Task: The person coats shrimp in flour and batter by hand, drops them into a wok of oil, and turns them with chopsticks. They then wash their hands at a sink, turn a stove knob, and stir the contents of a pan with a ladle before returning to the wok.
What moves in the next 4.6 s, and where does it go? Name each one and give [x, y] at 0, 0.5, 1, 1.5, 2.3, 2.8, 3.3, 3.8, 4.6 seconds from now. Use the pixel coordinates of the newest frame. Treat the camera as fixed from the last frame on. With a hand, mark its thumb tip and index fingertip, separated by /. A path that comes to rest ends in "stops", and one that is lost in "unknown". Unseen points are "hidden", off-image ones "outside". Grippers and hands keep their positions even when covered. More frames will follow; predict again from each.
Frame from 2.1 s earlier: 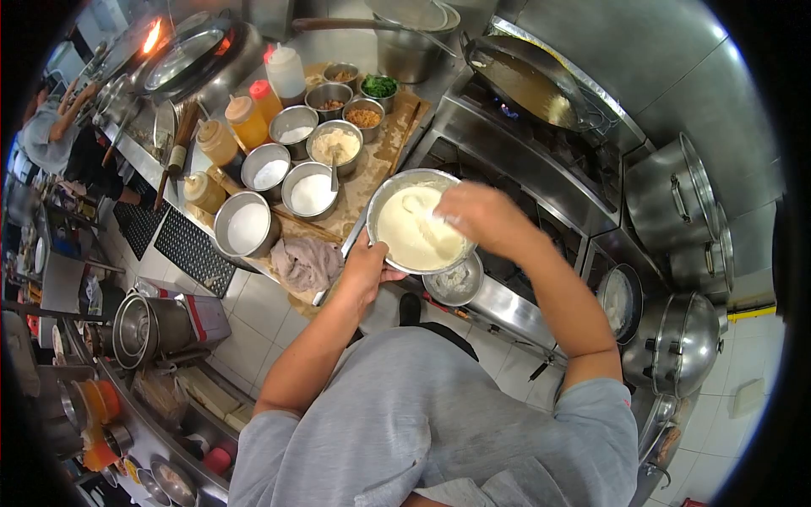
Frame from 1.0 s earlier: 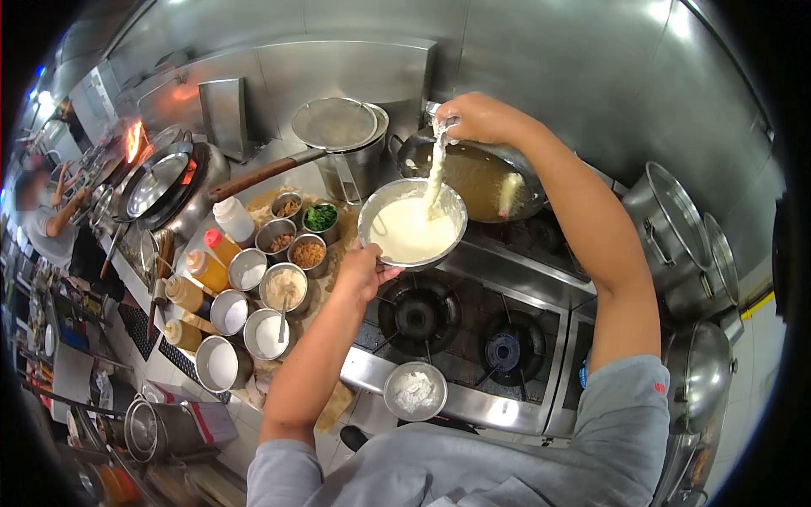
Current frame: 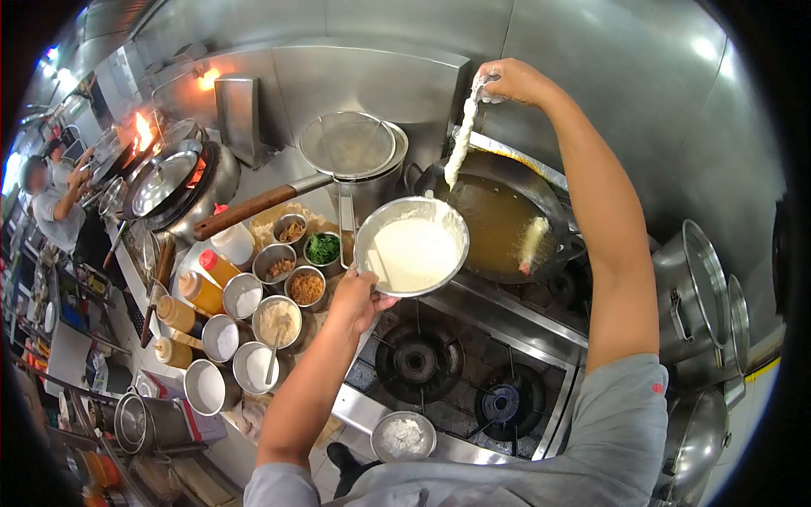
steel bowl of batter: [411, 247] [379, 308] [356, 361] [347, 391] [333, 420] [322, 428] [326, 427] stops
battered shrimp: [463, 137] [452, 168] [475, 214] [479, 235] stops
battered shrimp: hidden hidden hidden hidden hidden [400, 439] [405, 441] [406, 439] [399, 462]
left hand: [376, 274]/[376, 258] [344, 341]/[342, 319] [328, 398]/[326, 376] [319, 425]/[316, 400] [297, 444]/[300, 423] [287, 452]/[289, 430] [292, 452]/[294, 430] [295, 452]/[297, 432] [297, 447]/[300, 425]
right hand: [487, 90]/[478, 87] [465, 148]/[460, 141] [490, 215]/[487, 206] [518, 261]/[510, 251] [403, 437]/[399, 429] [408, 434]/[407, 420] [411, 435]/[415, 427] [416, 435]/[420, 424] [416, 458]/[414, 446]

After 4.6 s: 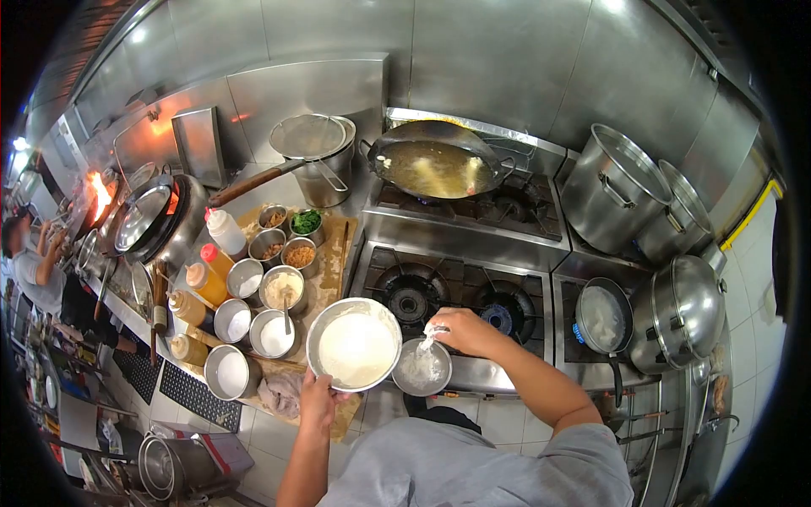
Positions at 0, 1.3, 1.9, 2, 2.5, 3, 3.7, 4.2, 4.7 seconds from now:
steel bowl of batter: [354, 345] [376, 320] [378, 318] [383, 315] [398, 272] [400, 208] [395, 158] [386, 179] [377, 254]
battered shrimp: [424, 349] [396, 324] [386, 311] [385, 303] [403, 288] [407, 178] [408, 116] [399, 100] [407, 147]
left hand: [330, 378]/[326, 359] [352, 349]/[344, 327] [353, 347]/[348, 327] [357, 343]/[354, 322] [371, 298]/[368, 281] [373, 233]/[369, 219] [377, 180]/[371, 173] [368, 203]/[359, 194] [361, 282]/[353, 273]
right hand: [437, 336]/[431, 328] [392, 323]/[385, 317] [379, 300]/[373, 292] [381, 289]/[376, 281] [426, 292]/[419, 292] [422, 134]/[413, 132] [420, 72]/[416, 73] [408, 64]/[402, 64] [418, 122]/[415, 118]

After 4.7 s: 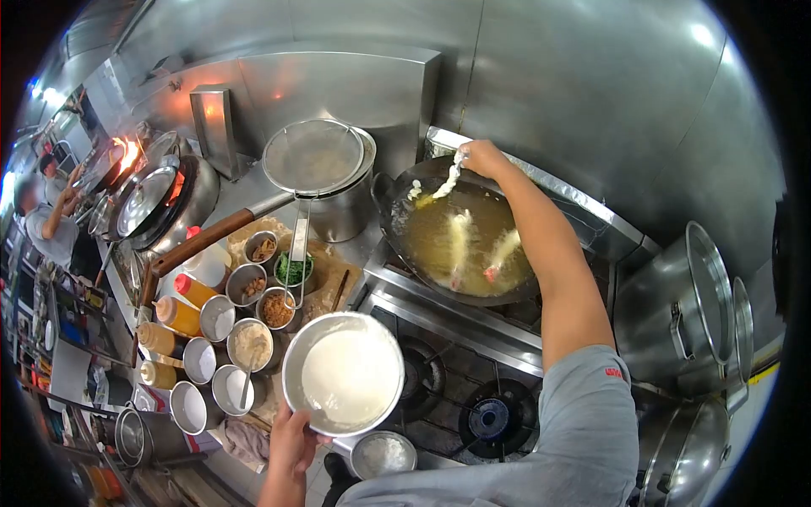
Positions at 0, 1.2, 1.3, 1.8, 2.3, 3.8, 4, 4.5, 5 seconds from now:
steel bowl of batter: [343, 374] [311, 448] [307, 453] [306, 453] [321, 451] [318, 450] [320, 450] [324, 450] [326, 453]
battered shrimp: [446, 184] [448, 211] [448, 211] [448, 211] [448, 211] [459, 223] [460, 225] [452, 225] [457, 233]
wooden chopsticks: hidden [330, 311] [327, 317] [404, 325] [533, 200] [485, 198] [503, 192] [513, 203] [526, 193]
left hand: [310, 413]/[309, 388] [289, 485]/[283, 465] [289, 489]/[281, 468] [285, 491]/[279, 468] [294, 486]/[291, 461] [294, 487]/[291, 463] [295, 486]/[294, 463] stops
right hand: [463, 163]/[460, 156] [327, 340]/[319, 335] [321, 342]/[316, 337] [401, 330]/[405, 311] [534, 197]/[539, 184] [483, 186]/[496, 186] [504, 181]/[516, 179] [530, 188]/[538, 182] [540, 177]/[552, 170]

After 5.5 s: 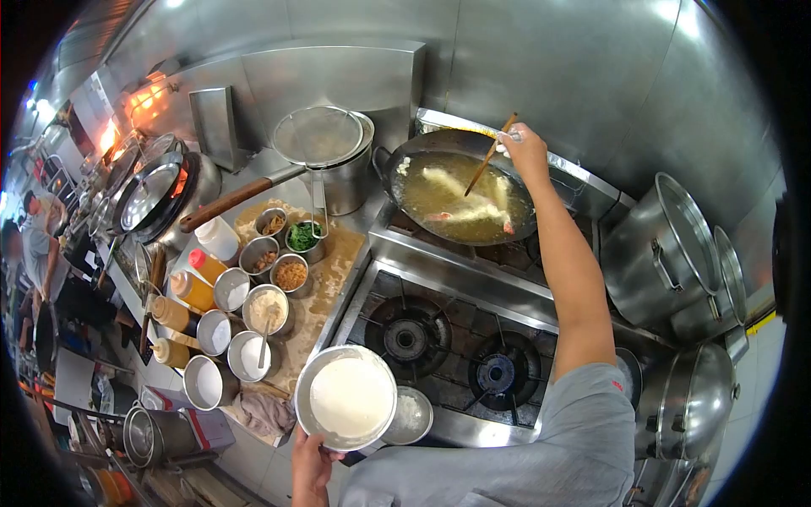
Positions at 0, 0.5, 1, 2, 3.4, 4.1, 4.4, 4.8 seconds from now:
steel bowl of batter: [346, 397] [350, 395] [346, 397] [339, 396] [368, 360] [352, 285] [352, 278] [381, 297]
battered shrimp: [451, 185] [451, 182] [453, 165] stops
wooden chopsticks: [492, 153] [483, 159] [496, 140] [444, 212] [361, 320] stops
left hand: [322, 436]/[316, 414] [325, 432]/[322, 412] [323, 434]/[318, 412] [315, 434]/[311, 412] [338, 394]/[335, 371] [313, 319]/[316, 306] [315, 310]/[319, 301] [344, 327]/[345, 304]
right hand: [501, 134]/[510, 131] [487, 142]/[497, 139] [504, 123]/[512, 121] [434, 212]/[431, 191] [376, 352]/[374, 337] [412, 280]/[409, 260] [400, 280]/[399, 256] [387, 322]/[379, 284]

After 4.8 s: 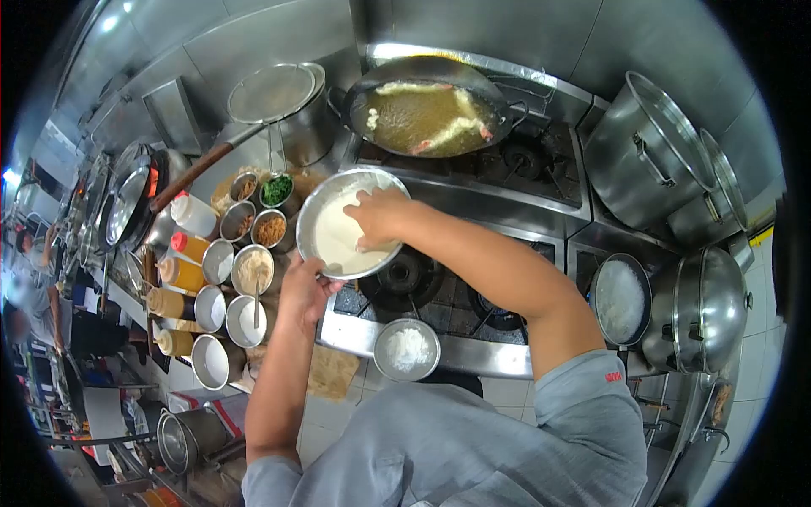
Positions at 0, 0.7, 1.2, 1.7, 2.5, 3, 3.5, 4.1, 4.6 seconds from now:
steel bowl of batter: [354, 223] [390, 148] [376, 16] [374, 24] [308, 58] [314, 61] [311, 65] [356, 50] [362, 37]
left hand: [321, 261]/[319, 240] [351, 181]/[348, 161] [352, 32]/[349, 33] [352, 35]/[349, 36] [283, 71]/[280, 73] [283, 76]/[282, 76] [279, 81]/[278, 81] [328, 65]/[329, 62] [335, 51]/[338, 49]
right hand: [364, 248]/[350, 213] [390, 182]/[370, 149] [389, 48]/[374, 35] [373, 51]/[358, 43] outside [422, 15]/[418, 13] [397, 15]/[393, 14] outside [375, 56]/[358, 56]

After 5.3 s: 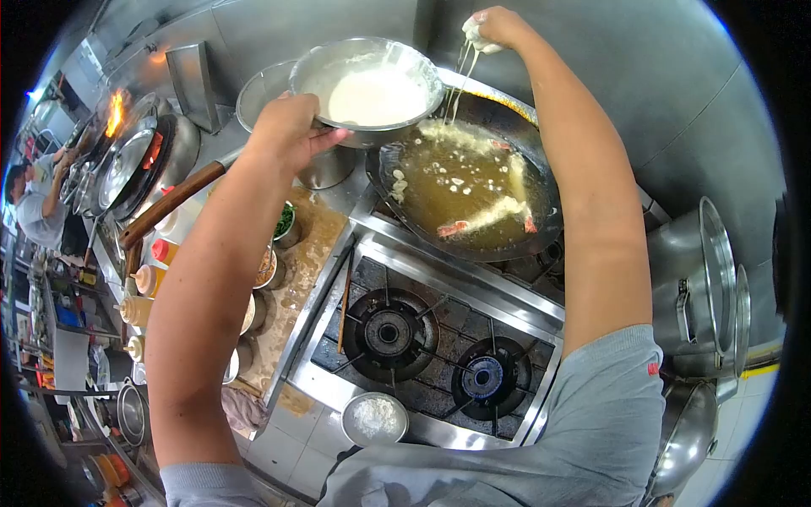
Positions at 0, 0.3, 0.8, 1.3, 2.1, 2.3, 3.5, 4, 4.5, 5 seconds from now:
steel bowl of batter: [366, 89] [360, 93] [360, 100] [358, 104] [345, 112] [348, 114] [413, 166] [384, 188] [385, 190] [409, 192]
left hand: [318, 108]/[319, 96] [310, 113]/[310, 103] [310, 118]/[308, 107] [310, 122]/[306, 111] [294, 135]/[291, 122] [296, 137]/[292, 122] [344, 195]/[345, 169] [319, 218]/[320, 191] [319, 222]/[320, 193] [338, 222]/[336, 192]
right hand: [474, 33]/[470, 31] [503, 60]/[496, 54] [504, 60]/[496, 57] [507, 67]/[500, 66] [469, 59]/[462, 58] [467, 53]/[459, 51] [532, 76]/[521, 62] [564, 108]/[555, 98] [539, 120]/[531, 110] [569, 98]/[558, 89]

